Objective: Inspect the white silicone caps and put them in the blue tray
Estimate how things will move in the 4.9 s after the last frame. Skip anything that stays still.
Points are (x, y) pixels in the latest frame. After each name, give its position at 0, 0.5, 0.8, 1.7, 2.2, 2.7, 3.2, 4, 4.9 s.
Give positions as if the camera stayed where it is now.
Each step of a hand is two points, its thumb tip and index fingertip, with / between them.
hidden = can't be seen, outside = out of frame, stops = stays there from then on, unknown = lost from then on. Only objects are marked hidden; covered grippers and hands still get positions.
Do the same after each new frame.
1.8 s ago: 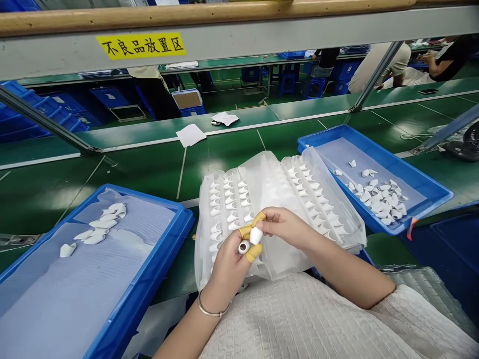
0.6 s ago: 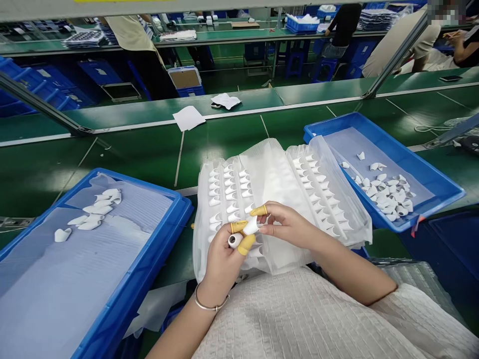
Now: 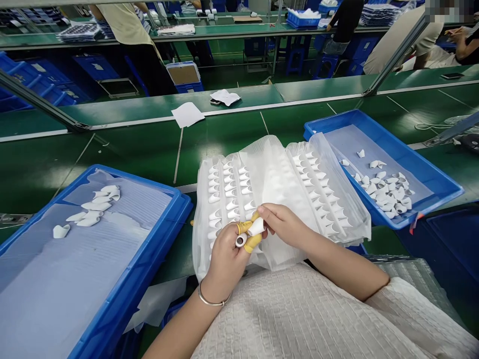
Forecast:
white silicone cap: (257, 227) (252, 224) (256, 225) (369, 157) hidden hidden hidden hidden hidden
white silicone cap: (241, 240) (240, 239) (239, 239) (240, 231) (244, 222) (252, 224) (253, 223) (252, 225) (253, 227)
white silicone cap: hidden hidden hidden (245, 247) (240, 248) (239, 245) stops
left hand: (256, 234)/(253, 235) (255, 233)/(247, 231) (255, 234)/(252, 220) (247, 229)/(243, 219) (238, 212)/(249, 221) (248, 228)/(248, 217) (256, 236)/(251, 227) (251, 235)/(246, 229) (250, 236)/(244, 240)
right hand: (257, 207)/(258, 226) (253, 220)/(261, 225) (256, 216)/(269, 228) (372, 155)/(370, 164) (307, 194)/(306, 197) (254, 216)/(263, 227) (243, 230)/(259, 228) (254, 230)/(252, 219) (257, 209)/(260, 222)

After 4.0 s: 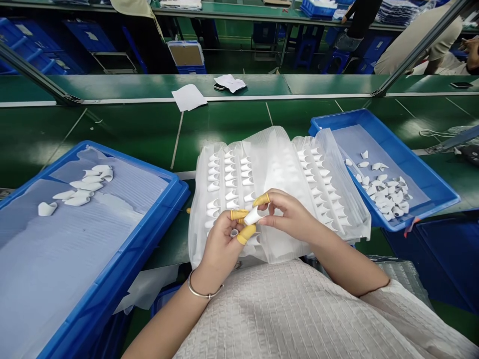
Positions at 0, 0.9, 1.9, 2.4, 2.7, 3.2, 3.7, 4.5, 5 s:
white silicone cap: (254, 215) (255, 218) (254, 220) (247, 221) (238, 235) (205, 262) (201, 249) (225, 226) (222, 230)
white silicone cap: (234, 233) (235, 236) (234, 234) (228, 238) (216, 254) (185, 287) (184, 271) (206, 244) (202, 247)
left hand: (252, 226)/(247, 219) (251, 226)/(244, 231) (251, 228)/(248, 222) (245, 231)/(240, 226) (235, 245)/(230, 237) (203, 274)/(201, 266) (201, 259)/(199, 255) (223, 234)/(220, 229) (221, 235)/(217, 236)
right hand: (257, 221)/(255, 210) (261, 199)/(262, 213) (260, 204)/(260, 213) (250, 233)/(245, 213) (238, 242)/(238, 235) (197, 270)/(220, 264) (195, 262)/(210, 249) (223, 224)/(229, 227) (222, 237)/(220, 226)

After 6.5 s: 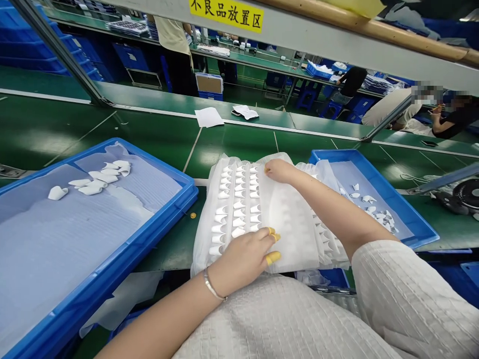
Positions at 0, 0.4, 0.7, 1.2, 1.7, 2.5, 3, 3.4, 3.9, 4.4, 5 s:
white silicone cap: hidden hidden hidden (243, 227) (256, 222) (257, 224) (255, 219) (260, 219) (258, 223) (256, 220) (255, 219)
translucent white foam sheet: (288, 214) (285, 218) (289, 217) (285, 194) stops
left hand: (275, 256)/(272, 250) (270, 265)/(272, 266) (279, 251)/(276, 244) (224, 206)/(245, 207) (255, 232)/(254, 217) (257, 235)/(255, 224) (256, 229)/(250, 221) (255, 230)/(252, 231) (255, 231)/(251, 226) (254, 230)/(249, 224) (253, 229)/(247, 224)
right hand: (269, 173)/(268, 175) (266, 183)/(265, 181) (268, 178)/(266, 177) (245, 228)/(249, 235) (256, 212)/(257, 218) (258, 209)/(259, 219) (261, 223)/(254, 213) (253, 220)/(258, 225) (260, 218)/(262, 224) (260, 224)/(257, 216) (259, 233)/(254, 210)

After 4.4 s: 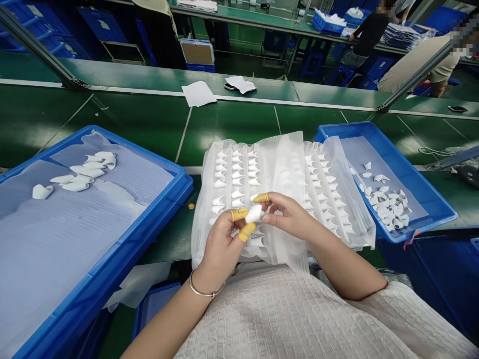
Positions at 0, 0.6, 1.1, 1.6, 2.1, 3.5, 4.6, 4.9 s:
right hand: (258, 219)/(255, 209) (257, 228)/(251, 202) (257, 222)/(253, 210) (257, 218)/(252, 214) (264, 202)/(261, 212) (266, 214)/(267, 218) (266, 219)/(262, 216) (263, 223)/(259, 219)

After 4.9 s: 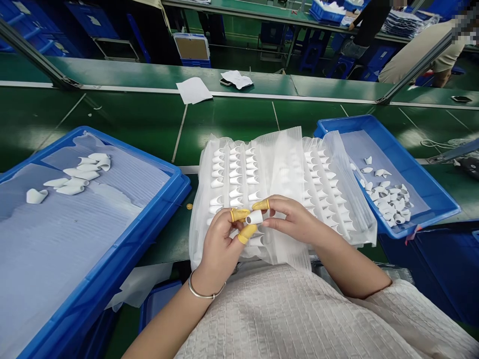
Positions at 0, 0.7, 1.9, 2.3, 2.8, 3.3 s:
white silicone cap: (254, 217) (266, 230) (295, 201) (313, 182) (257, 148) (268, 215)
translucent white foam sheet: (286, 181) (286, 181) (288, 201) (295, 197) (293, 201) (286, 187)
left hand: (252, 225)/(249, 221) (257, 236)/(262, 229) (290, 271)/(285, 256) (288, 274)/(283, 256) (289, 266)/(284, 247) (275, 278)/(273, 259)
right hand: (261, 224)/(256, 220) (265, 223)/(264, 227) (301, 204)/(302, 205) (318, 185)/(322, 187) (260, 150)/(267, 152) (277, 212)/(281, 217)

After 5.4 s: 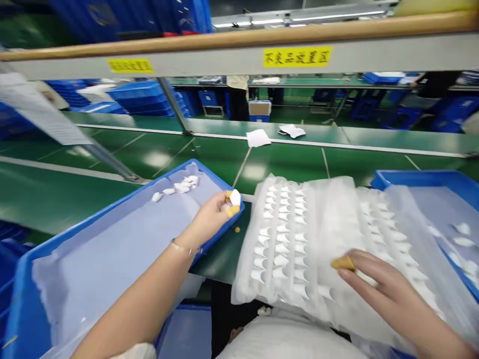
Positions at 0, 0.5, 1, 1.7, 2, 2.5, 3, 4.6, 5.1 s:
white silicone cap: (235, 197) (307, 262) (471, 250) hidden hidden hidden hidden hidden hidden
white silicone cap: hidden (292, 273) (287, 256) (306, 266) (307, 268) (308, 270) (310, 262) hidden hidden
left hand: (236, 205)/(237, 201) (305, 274)/(301, 258) (292, 262)/(292, 244) (307, 272)/(309, 249) (295, 273)/(310, 254) (306, 276)/(307, 246) (309, 273)/(308, 250) (178, 192)/(171, 187) (162, 195)/(156, 194)
right hand: (343, 273)/(341, 278) (315, 261)/(314, 263) (466, 238)/(475, 244) (327, 266)/(331, 277) (317, 270)/(324, 279) (317, 261)/(313, 264) (321, 259)/(323, 267) unknown

